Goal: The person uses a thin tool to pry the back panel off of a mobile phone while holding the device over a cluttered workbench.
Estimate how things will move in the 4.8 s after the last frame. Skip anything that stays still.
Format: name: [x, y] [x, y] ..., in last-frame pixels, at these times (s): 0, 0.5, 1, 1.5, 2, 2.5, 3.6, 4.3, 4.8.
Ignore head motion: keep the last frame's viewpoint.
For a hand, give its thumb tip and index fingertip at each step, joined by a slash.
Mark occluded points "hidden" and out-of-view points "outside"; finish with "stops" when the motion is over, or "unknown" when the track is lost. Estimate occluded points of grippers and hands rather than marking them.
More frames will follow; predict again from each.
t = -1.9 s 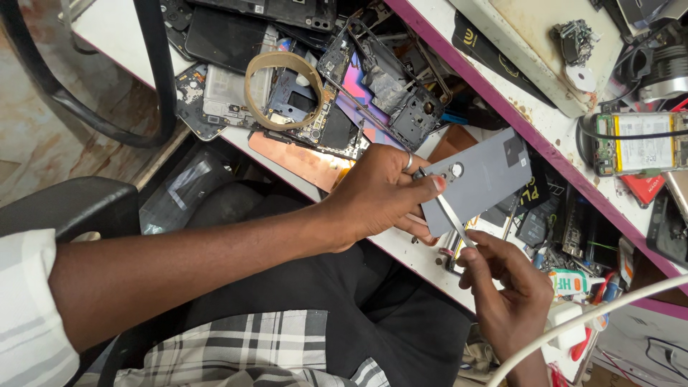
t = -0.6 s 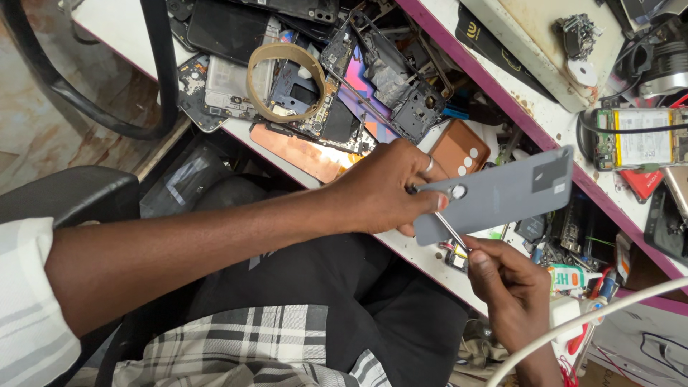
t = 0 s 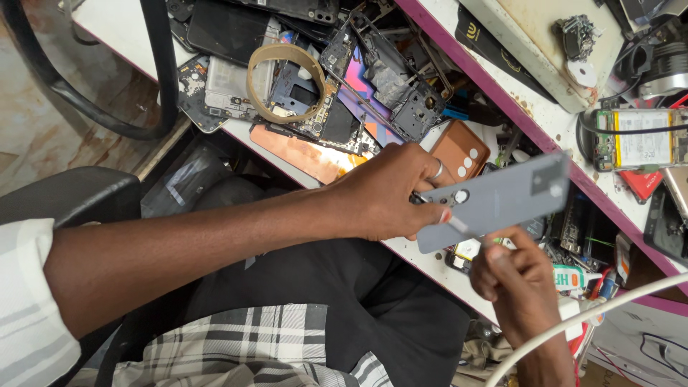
grey phone back panel: [495, 201] [492, 193] [502, 190] [498, 204] [504, 214] [481, 197] [501, 207] [460, 213] [470, 211]
metal tweezers: [460, 225] [482, 212] [483, 205] [476, 218] [470, 227] [471, 204] [434, 220] [426, 226] [437, 229]
left hand: [445, 218]/[444, 204] [463, 197]/[464, 188] [468, 187]/[466, 185] [471, 199]/[468, 193] [475, 199]/[465, 212] [458, 170]/[444, 191] [469, 169]/[472, 184] [439, 198]/[428, 209] [444, 198]/[438, 211]
right hand: [492, 246]/[484, 245] [513, 245]/[519, 235] [516, 240]/[515, 229] [509, 259]/[497, 245] [503, 269]/[485, 265] [491, 245]/[506, 238] [450, 271]/[431, 269] [429, 256]/[432, 234] [455, 246]/[446, 237]

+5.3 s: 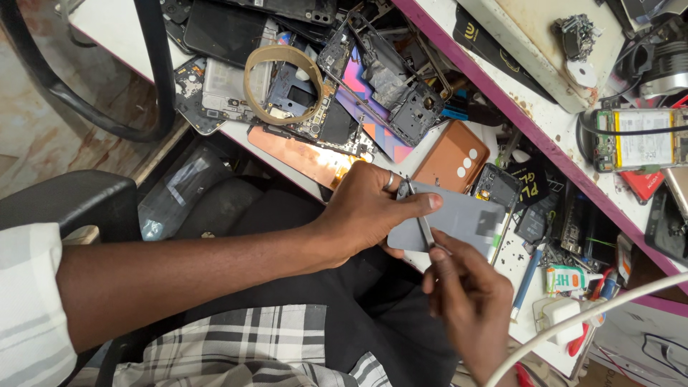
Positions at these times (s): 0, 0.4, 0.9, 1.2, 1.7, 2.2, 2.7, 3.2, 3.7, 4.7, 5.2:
grey phone back panel: [447, 223] [435, 238] [447, 232] [443, 242] [445, 249] [444, 255] [444, 257] [442, 259] [442, 256] [446, 257] [447, 249]
metal tweezers: [426, 230] [441, 237] [456, 226] [466, 229] [471, 235] [461, 229] [460, 230] [461, 237] [465, 231] [478, 230] [475, 229]
left hand: [436, 201]/[426, 215] [443, 208]/[427, 225] [445, 222]/[432, 226] [440, 222]/[422, 236] [445, 226]/[430, 239] [443, 233]/[432, 245] [443, 235]/[434, 246] [448, 235]/[449, 243] [445, 234]/[429, 243] [455, 239]/[446, 236] [455, 221]/[440, 228]
right hand: [435, 255]/[430, 235] [456, 244]/[442, 242] [460, 238]/[463, 229] [466, 241]/[475, 231] [466, 241]/[474, 237] [474, 239]/[474, 238] [466, 236]/[470, 227] [458, 241]/[463, 233] [463, 237]/[469, 224] [480, 240]/[485, 222] [480, 239]/[485, 220]

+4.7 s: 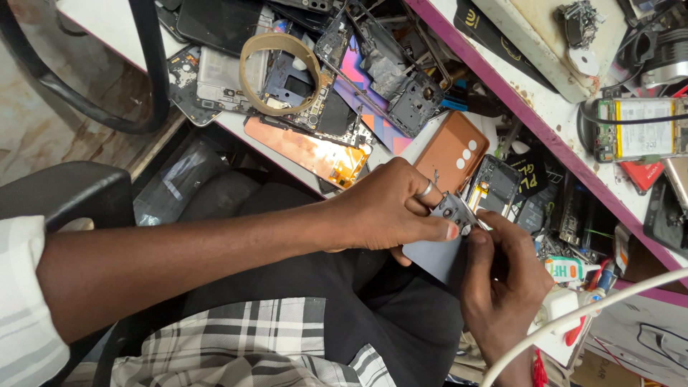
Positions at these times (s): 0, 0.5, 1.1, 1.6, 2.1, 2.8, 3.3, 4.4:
grey phone back panel: [446, 250] [447, 243] [446, 258] [441, 263] [440, 268] [434, 270] [429, 271] [426, 263]
metal tweezers: [479, 223] [476, 222] [467, 221] [461, 220] [461, 221] [461, 221] [453, 220] [453, 220]
left hand: [456, 232]/[447, 229] [456, 214]/[441, 221] [455, 222]/[416, 223] [450, 223]/[436, 234] [452, 228]/[443, 235] [447, 226]/[443, 226] [438, 225]/[431, 226] [441, 220]/[424, 224]
right hand: [481, 233]/[486, 215] [481, 232]/[487, 212] [472, 241]/[478, 217] [472, 240]/[469, 213] [469, 239]/[471, 213] [467, 233]/[471, 212] [466, 240]/[462, 210] [458, 232]/[462, 209]

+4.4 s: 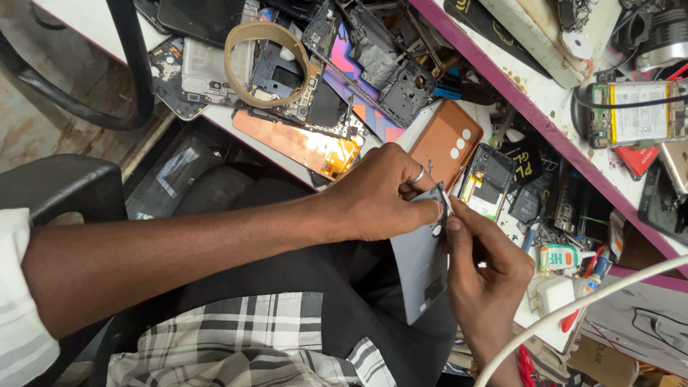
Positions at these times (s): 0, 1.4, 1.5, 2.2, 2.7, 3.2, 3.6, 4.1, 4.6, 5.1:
metal tweezers: [449, 211] [437, 214] [436, 213] [456, 233] [469, 247] [461, 225] [464, 216] [474, 236] [461, 224] [470, 220]
left hand: [437, 211]/[420, 216] [438, 208]/[377, 220] [435, 210]/[381, 222] [447, 219]/[411, 228] [450, 227]/[439, 227] [447, 214]/[423, 229] [448, 208]/[428, 227] [457, 220]/[436, 224] [445, 215]/[425, 223] [450, 209]/[437, 215]
right hand: [455, 223]/[458, 200] [441, 226]/[447, 234] [441, 228]/[449, 232] [473, 225]/[464, 253] [485, 249]/[466, 265] [471, 243]/[469, 232] [467, 230]/[476, 218] [495, 240]/[461, 268] [471, 240]/[467, 236] [486, 225]/[474, 234]

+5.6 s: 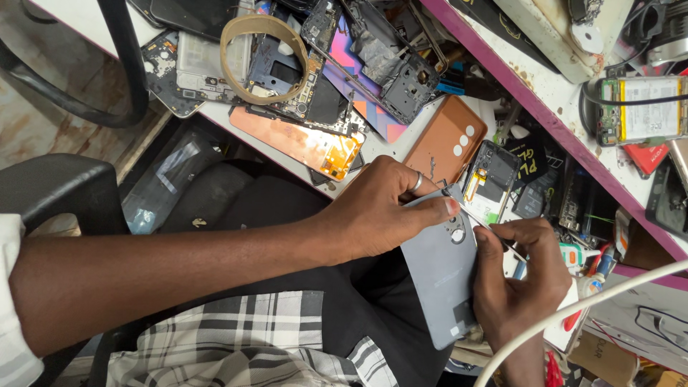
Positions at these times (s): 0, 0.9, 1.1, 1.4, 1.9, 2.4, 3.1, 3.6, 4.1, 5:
grey phone back panel: [442, 267] [437, 260] [432, 264] [433, 263] [432, 263] [420, 265] [420, 261] [412, 255] [418, 256] [413, 253]
metal tweezers: [487, 229] [477, 221] [474, 221] [483, 221] [477, 214] [464, 215] [468, 213] [450, 217] [448, 216] [444, 210]
left hand: [453, 210]/[439, 225] [457, 220]/[442, 219] [455, 224]/[435, 228] [451, 221]/[429, 224] [441, 222]/[429, 223] [440, 222]/[441, 207] [443, 217]/[448, 202] [434, 211]/[436, 197] [442, 208]/[434, 196] [431, 203]/[424, 201]
right hand: [483, 230]/[499, 237] [483, 231]/[473, 236] [476, 234]/[472, 232] [483, 227]/[480, 223] [486, 226]/[483, 219] [474, 226]/[474, 221] [480, 224]/[477, 215] [456, 233]/[442, 232] [450, 232]/[446, 224] [444, 234]/[452, 210]

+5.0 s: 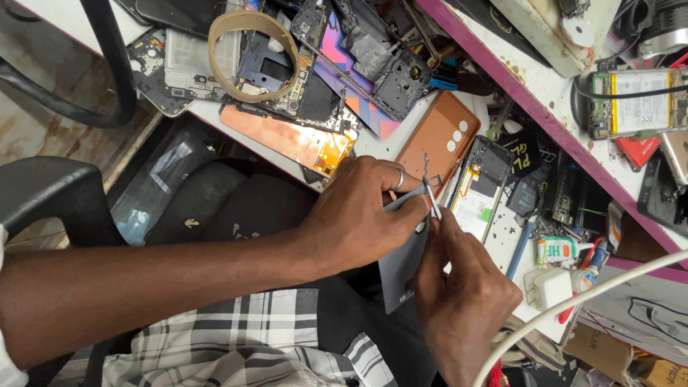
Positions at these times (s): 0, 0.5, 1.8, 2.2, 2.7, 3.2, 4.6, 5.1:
grey phone back panel: [404, 252] [401, 256] [407, 254] [406, 249] [422, 237] [423, 224] [427, 236] [426, 236]
metal tweezers: [435, 207] [452, 196] [456, 207] [445, 205] [503, 195] [489, 225] [502, 225] [499, 225]
left hand: [422, 201]/[415, 198] [432, 216]/[439, 203] [430, 203]/[428, 194] [430, 207]/[427, 198] [437, 186]/[431, 172] [429, 159]/[433, 163] [428, 213]/[422, 193] [414, 188]/[417, 190]
right hand: [435, 231]/[444, 207] [454, 215]/[460, 196] [458, 223]/[459, 214] [447, 223]/[450, 214] [498, 207]/[488, 212] [460, 243]/[467, 228] [461, 237]/[464, 230] [460, 237]/[464, 229]

